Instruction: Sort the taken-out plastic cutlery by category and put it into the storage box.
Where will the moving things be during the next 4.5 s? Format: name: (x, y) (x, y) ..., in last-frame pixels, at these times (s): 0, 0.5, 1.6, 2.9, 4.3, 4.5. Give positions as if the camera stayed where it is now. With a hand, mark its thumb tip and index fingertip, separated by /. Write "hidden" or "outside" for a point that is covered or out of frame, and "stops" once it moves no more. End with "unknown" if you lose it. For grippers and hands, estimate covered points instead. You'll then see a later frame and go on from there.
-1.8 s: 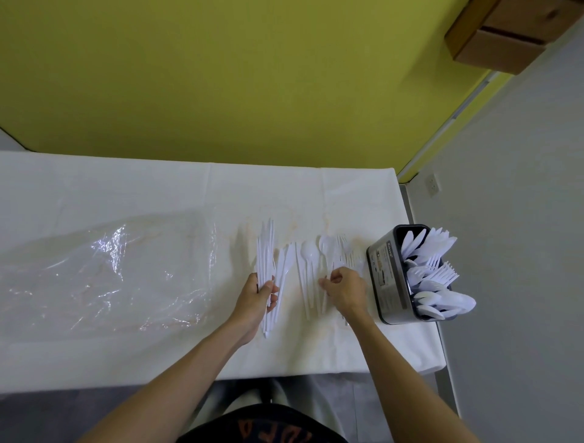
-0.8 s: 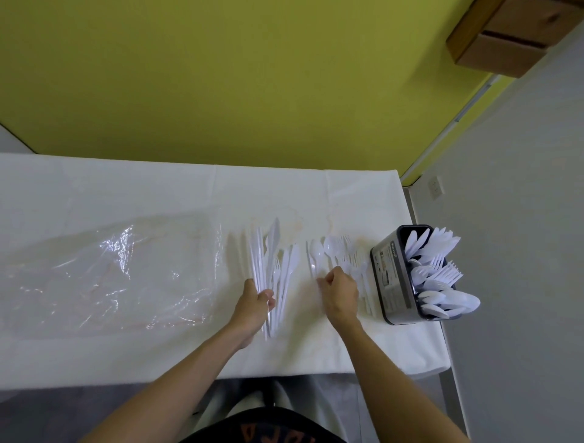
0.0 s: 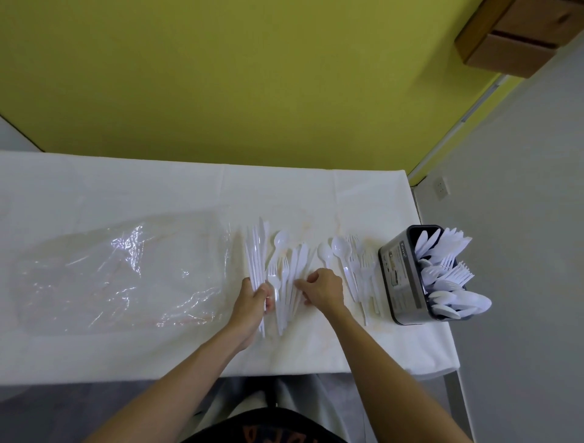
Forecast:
bunch of white plastic knives: (257, 270) (279, 268) (246, 266) (242, 269) (249, 264) (248, 267)
white plastic knife: (304, 279) (290, 276) hidden hidden hidden hidden
left hand: (266, 289)/(265, 290) (278, 285)/(278, 285) (246, 286)/(250, 282) (246, 289)/(250, 288) (252, 284)/(256, 285) (251, 288)/(255, 288)
right hand: (298, 281)/(307, 289) (292, 270)/(303, 277) (315, 269)/(325, 267) (305, 258)/(313, 264) (288, 278)/(302, 275) (288, 281)/(297, 280)

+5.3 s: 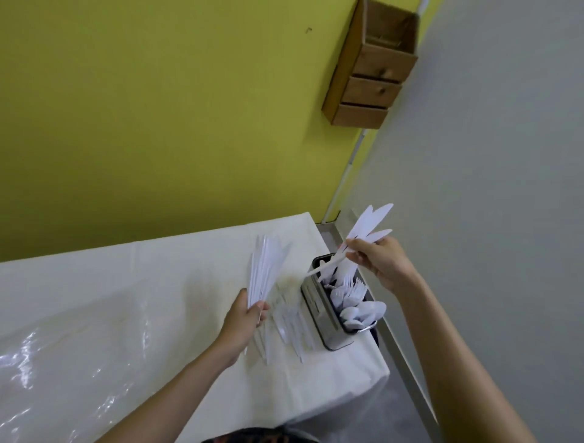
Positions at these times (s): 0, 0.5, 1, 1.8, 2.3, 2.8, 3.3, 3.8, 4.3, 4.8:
bunch of white plastic knives: (261, 280) (283, 280) (280, 280) (295, 274) (286, 270) (278, 282) (289, 284) (320, 268) (361, 245) (381, 241)
small bunch of white plastic knives: (351, 241) (347, 257) (343, 260) hidden hidden hidden hidden hidden hidden hidden
small bunch of white plastic knives: hidden hidden hidden (314, 261) (336, 255) (348, 261) hidden hidden hidden hidden
left hand: (258, 302)/(262, 301) (279, 298)/(282, 298) (276, 296)/(281, 295) (291, 293)/(297, 285) (292, 285)/(300, 280) (279, 298)/(288, 296) (286, 301)/(297, 301) (313, 288)/(323, 281) (297, 265)/(309, 269) (315, 256)/(319, 246)
right hand: (348, 242)/(347, 246) (344, 264)/(354, 274) (333, 271)/(342, 272) (312, 255)/(325, 267) (336, 246)/(334, 250) (342, 258)/(349, 267) (338, 252)/(334, 238) (324, 252)/(320, 257) (370, 226)/(366, 233) (390, 222)/(390, 235)

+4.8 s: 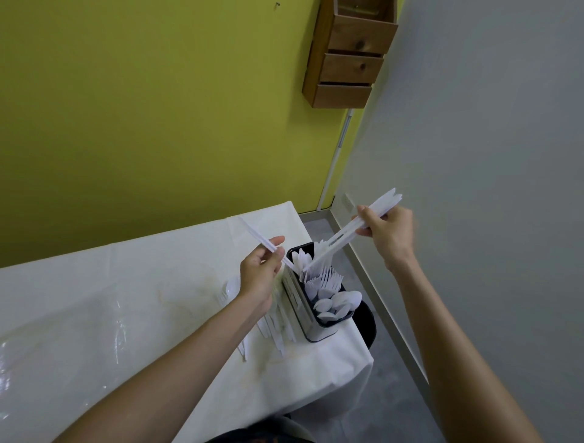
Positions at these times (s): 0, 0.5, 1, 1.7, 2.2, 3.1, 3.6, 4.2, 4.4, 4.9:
bunch of white plastic knives: (351, 228) (324, 240) (322, 243) (322, 242) (323, 241) (325, 242) (324, 242) (329, 236) (336, 231) (323, 251)
white plastic knife: (271, 247) (303, 258) (302, 256) (303, 258) (304, 257) hidden hidden hidden hidden hidden
left hand: (283, 249)/(285, 238) (305, 262)/(303, 257) (304, 261)/(298, 260) (306, 265)/(299, 259) (305, 249)/(296, 241) (306, 223)/(306, 226) (304, 235)/(304, 234) (318, 246)/(314, 241) (310, 237)/(305, 238) (304, 250)/(304, 244)
right hand: (360, 208)/(361, 222) (320, 221)/(331, 231) (312, 237)/(321, 245) (312, 243)/(317, 242) (312, 244)/(319, 244) (320, 246)/(322, 243) (318, 243)/(325, 242) (323, 231)/(322, 237) (334, 222)/(331, 227) (326, 247)/(329, 209)

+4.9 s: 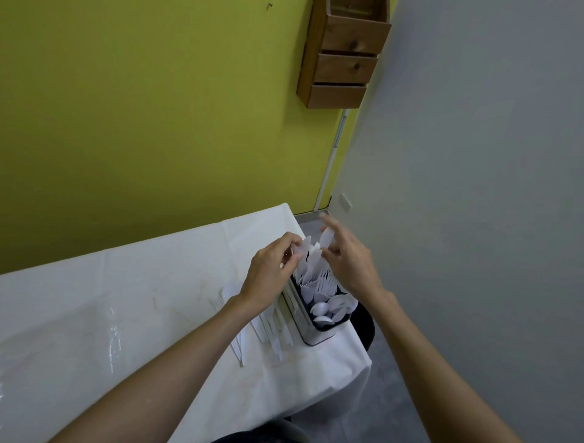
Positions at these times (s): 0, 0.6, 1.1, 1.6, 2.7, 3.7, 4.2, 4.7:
bunch of white plastic knives: (318, 254) (314, 259) (311, 265) (311, 265) (317, 258) stops
white plastic spoon: hidden hidden hidden hidden hidden hidden (190, 303) (155, 314)
left hand: (300, 253)/(299, 247) (293, 266)/(290, 242) (284, 263)/(289, 251) (269, 262)/(281, 252) (271, 261)/(283, 253) (225, 290)/(232, 278) (225, 328)/(216, 326) (198, 341)/(190, 340)
right hand: (322, 250)/(324, 212) (317, 246)/(316, 219) (313, 243)/(318, 233) (313, 238)/(309, 214) (325, 228)/(326, 232) (270, 276)/(258, 266) (255, 334)/(256, 307) (251, 317)/(257, 314)

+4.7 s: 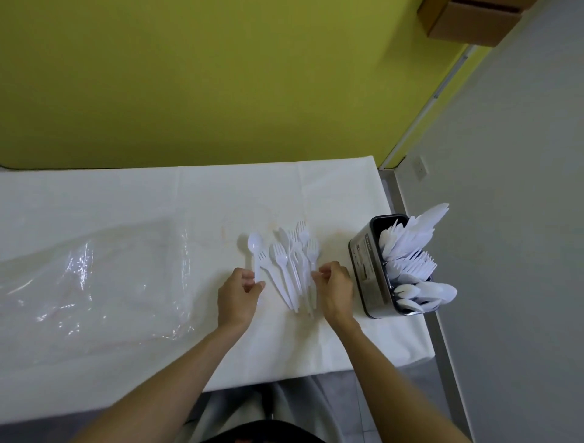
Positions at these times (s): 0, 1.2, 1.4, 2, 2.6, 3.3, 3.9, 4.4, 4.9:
bunch of white plastic forks: (313, 265) (317, 263) (309, 262) (309, 256) (308, 260) (304, 266) (297, 256) (305, 240) (285, 235)
small bunch of white plastic forks: hidden hidden (274, 266) (247, 266) (250, 270) (247, 275) (242, 277) (237, 279) (231, 279)
white plastic spoon: (255, 262) (245, 265) (225, 274) stops
left hand: (261, 282)/(254, 279) (265, 277)/(263, 282) (283, 278)/(273, 283) (257, 279)/(251, 287) (264, 277)/(259, 288) (253, 290)/(249, 292) (254, 290)/(251, 299) (253, 285)/(253, 288) (246, 287)/(243, 292)
right hand: (316, 273)/(322, 271) (313, 267)/(316, 265) (306, 263)/(306, 267) (305, 261)/(309, 270) (300, 274)/(307, 276) (298, 276)/(306, 282) (291, 255)/(296, 269) (301, 249)/(306, 253) (272, 237)/(285, 242)

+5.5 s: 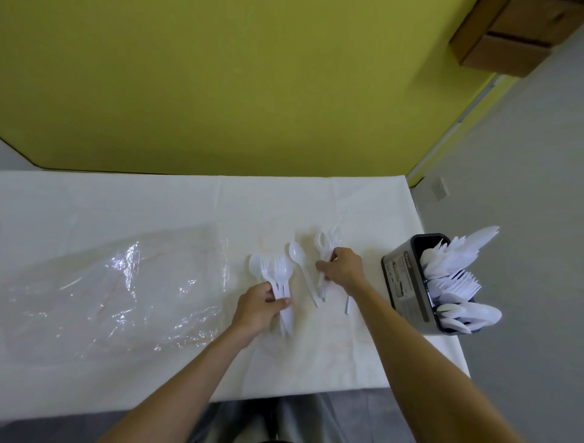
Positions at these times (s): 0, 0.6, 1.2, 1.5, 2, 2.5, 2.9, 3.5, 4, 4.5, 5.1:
bunch of white plastic forks: (328, 258) (380, 255) (517, 271) (505, 267) (509, 271) (494, 280) (476, 289) (473, 292) (463, 290) stops
small bunch of white plastic forks: (279, 288) (307, 262) (439, 259) (447, 265) (438, 259) (443, 273) (448, 290) (441, 287) stops
left hand: (290, 300)/(283, 302) (313, 267)/(309, 277) (443, 271)/(433, 277) (445, 276)/(440, 277) (437, 266)/(431, 265) (442, 282)/(433, 283) (441, 290)/(451, 299) (428, 289)/(438, 292) (434, 291)/(440, 274) (395, 293)/(400, 269) (272, 294)/(257, 293)
right hand: (319, 264)/(327, 269) (366, 269)/(365, 271) (485, 277)/(483, 284) (483, 275)/(484, 280) (482, 278)/(480, 287) (461, 293)/(474, 298) (452, 303)/(468, 298) (478, 296)/(482, 274) (473, 311)/(484, 266) (458, 297)/(462, 261) (351, 277)/(364, 270)

